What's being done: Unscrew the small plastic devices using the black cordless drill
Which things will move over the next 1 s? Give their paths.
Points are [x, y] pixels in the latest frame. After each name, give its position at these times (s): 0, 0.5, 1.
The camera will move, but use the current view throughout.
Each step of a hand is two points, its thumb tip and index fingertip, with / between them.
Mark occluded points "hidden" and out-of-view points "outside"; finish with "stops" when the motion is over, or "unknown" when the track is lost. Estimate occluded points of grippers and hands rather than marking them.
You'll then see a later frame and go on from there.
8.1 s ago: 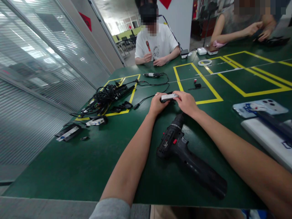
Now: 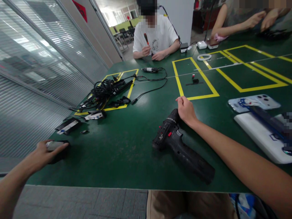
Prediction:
right hand: [180, 98]/[176, 102] [176, 102]/[172, 96] [164, 112]/[162, 98]

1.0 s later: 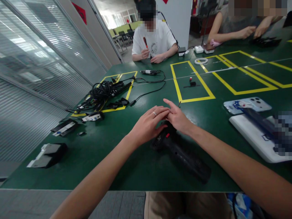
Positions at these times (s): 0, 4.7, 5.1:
small black plastic device with white label: [49, 155] [91, 140] [135, 117]
left hand: [165, 124]/[172, 112] [96, 141]/[92, 133] [142, 118]/[139, 110]

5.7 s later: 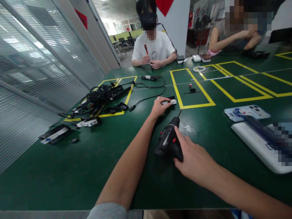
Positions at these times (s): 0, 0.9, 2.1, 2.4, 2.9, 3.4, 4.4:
black cordless drill: [172, 145] [209, 124] [205, 127] [201, 116] [204, 116] [197, 124] [197, 126]
right hand: [177, 156]/[175, 126] [196, 129]/[194, 124] [191, 134]/[190, 132] [182, 125]/[185, 124] [190, 122]/[190, 124] [184, 129]/[184, 130] [184, 134]/[184, 129]

